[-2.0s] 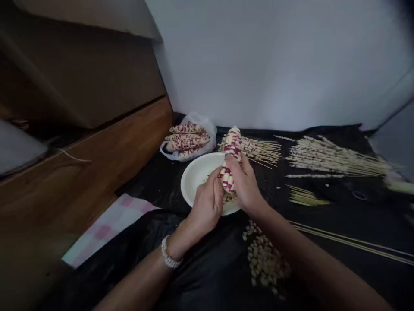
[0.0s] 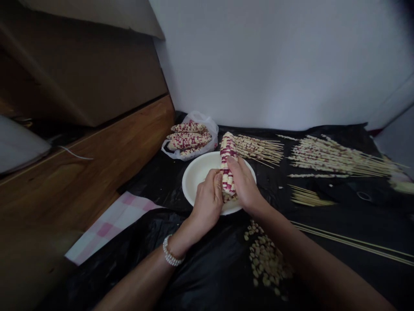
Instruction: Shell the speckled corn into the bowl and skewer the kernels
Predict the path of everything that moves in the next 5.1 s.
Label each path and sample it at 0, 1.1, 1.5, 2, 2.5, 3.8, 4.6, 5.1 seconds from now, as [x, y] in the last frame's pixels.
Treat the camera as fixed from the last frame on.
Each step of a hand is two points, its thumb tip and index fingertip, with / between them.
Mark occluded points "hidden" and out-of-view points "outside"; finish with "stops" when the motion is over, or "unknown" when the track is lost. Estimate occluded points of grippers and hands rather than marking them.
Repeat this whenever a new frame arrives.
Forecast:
purple and white speckled corn cob: [228, 164] [224, 164] [220, 168] [221, 170] [219, 170] stops
left hand: [222, 175]/[228, 179] [208, 164]/[219, 173] [215, 167]/[220, 175] [218, 170]/[218, 179] [215, 168]/[220, 176] [209, 161]/[221, 169] [207, 161]/[219, 167] [210, 165]/[214, 173]
right hand: [231, 158]/[224, 158] [229, 155]/[218, 159] [212, 174]/[213, 162] [210, 187]/[213, 165] [212, 191]/[211, 164] [211, 191]/[210, 165] [211, 191]/[210, 164] [211, 190]/[209, 169]

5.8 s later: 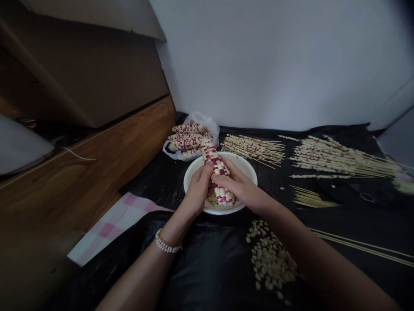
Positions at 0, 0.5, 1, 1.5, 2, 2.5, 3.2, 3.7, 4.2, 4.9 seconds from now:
purple and white speckled corn cob: [217, 173] [234, 157] [243, 157] [242, 159] [240, 161] [241, 159] [239, 160] [227, 171] [229, 175] [223, 176]
left hand: [212, 162]/[222, 164] [211, 164]/[224, 171] [231, 177]/[231, 182] [231, 178]/[232, 185] [229, 177]/[230, 186] [229, 176]/[231, 185] [218, 166]/[228, 181] [227, 175]/[231, 187] [223, 176]/[224, 190] [218, 172]/[227, 177]
right hand: [212, 179]/[210, 160] [230, 159]/[231, 152] [238, 155]/[239, 150] [237, 154]/[238, 152] [237, 154]/[236, 154] [235, 154]/[237, 153] [239, 153]/[236, 151] [229, 159]/[223, 163] [233, 157]/[219, 165] [228, 161]/[219, 169]

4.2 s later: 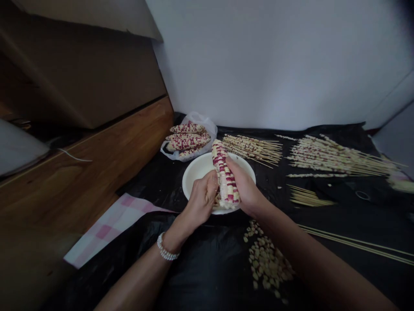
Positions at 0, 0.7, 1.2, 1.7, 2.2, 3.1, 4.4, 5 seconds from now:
purple and white speckled corn cob: [225, 175] [219, 176] [218, 175] [218, 177] [221, 177] [220, 170] [221, 172] [236, 160]
left hand: [219, 176]/[220, 190] [214, 172]/[223, 177] [213, 167]/[224, 177] [212, 165]/[224, 177] [212, 170]/[214, 183] [214, 167]/[222, 171] [220, 171]/[228, 173] unknown
right hand: [229, 157]/[215, 165] [224, 161]/[215, 169] [220, 164]/[213, 169] [220, 163]/[213, 171] [225, 160]/[211, 167] [225, 161]/[218, 155] [224, 163]/[219, 157] [244, 151]/[238, 146]

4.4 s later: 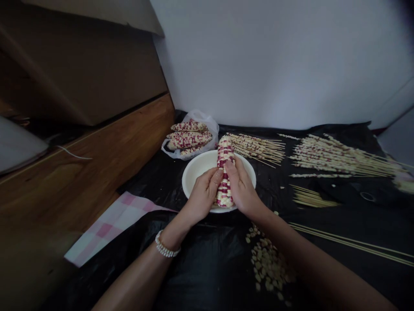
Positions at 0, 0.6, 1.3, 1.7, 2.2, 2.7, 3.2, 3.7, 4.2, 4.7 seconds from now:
purple and white speckled corn cob: [224, 172] [241, 160] [241, 159] [239, 164] [242, 160] [245, 159] [239, 160] [240, 161] [239, 163] [240, 155]
right hand: [229, 162]/[222, 156] [249, 150]/[242, 145] [238, 154]/[241, 147] [240, 154]/[237, 151] [242, 152]/[239, 149] [250, 148]/[241, 146] [239, 152]/[237, 149] [240, 152]/[236, 151] [239, 154]/[236, 149] [241, 149]/[241, 140]

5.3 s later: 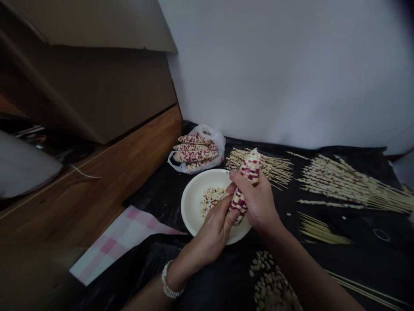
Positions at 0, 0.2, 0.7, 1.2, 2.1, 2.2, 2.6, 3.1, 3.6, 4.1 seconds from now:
purple and white speckled corn cob: [245, 185] [245, 187] [239, 191] [243, 189] [254, 188] [253, 189] [246, 192] [237, 201] [235, 205] [234, 206]
left hand: [238, 212]/[242, 194] [231, 203]/[240, 198] [223, 196]/[234, 205] [235, 201]/[237, 207] [235, 205]/[237, 222] [233, 203]/[234, 220] [227, 195]/[231, 205] [235, 202]/[238, 210] [230, 206]/[234, 215] [232, 203]/[235, 214]
right hand: [234, 172]/[241, 175] [231, 174]/[240, 177] [227, 177]/[236, 175] [237, 171]/[239, 178] [249, 167]/[251, 172] [248, 168]/[249, 174] [250, 161]/[243, 171] [237, 169]/[231, 180] [227, 179]/[227, 185] [226, 179]/[223, 188]

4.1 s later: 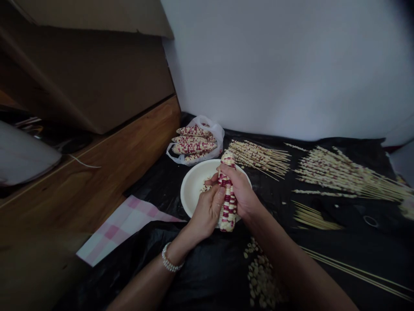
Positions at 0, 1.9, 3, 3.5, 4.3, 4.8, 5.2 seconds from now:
purple and white speckled corn cob: [228, 192] [225, 191] [226, 189] [223, 194] [222, 190] [243, 176] [245, 177]
left hand: [225, 189]/[228, 200] [225, 185]/[229, 191] [222, 183]/[231, 184] [220, 183]/[226, 190] [217, 183]/[223, 192] [229, 192]/[237, 196] [226, 187]/[237, 199]
right hand: [220, 166]/[217, 175] [229, 161]/[214, 172] [228, 161]/[222, 170] [226, 163]/[217, 175] [226, 165]/[220, 173] [248, 150]/[244, 159] [243, 159]/[246, 166]

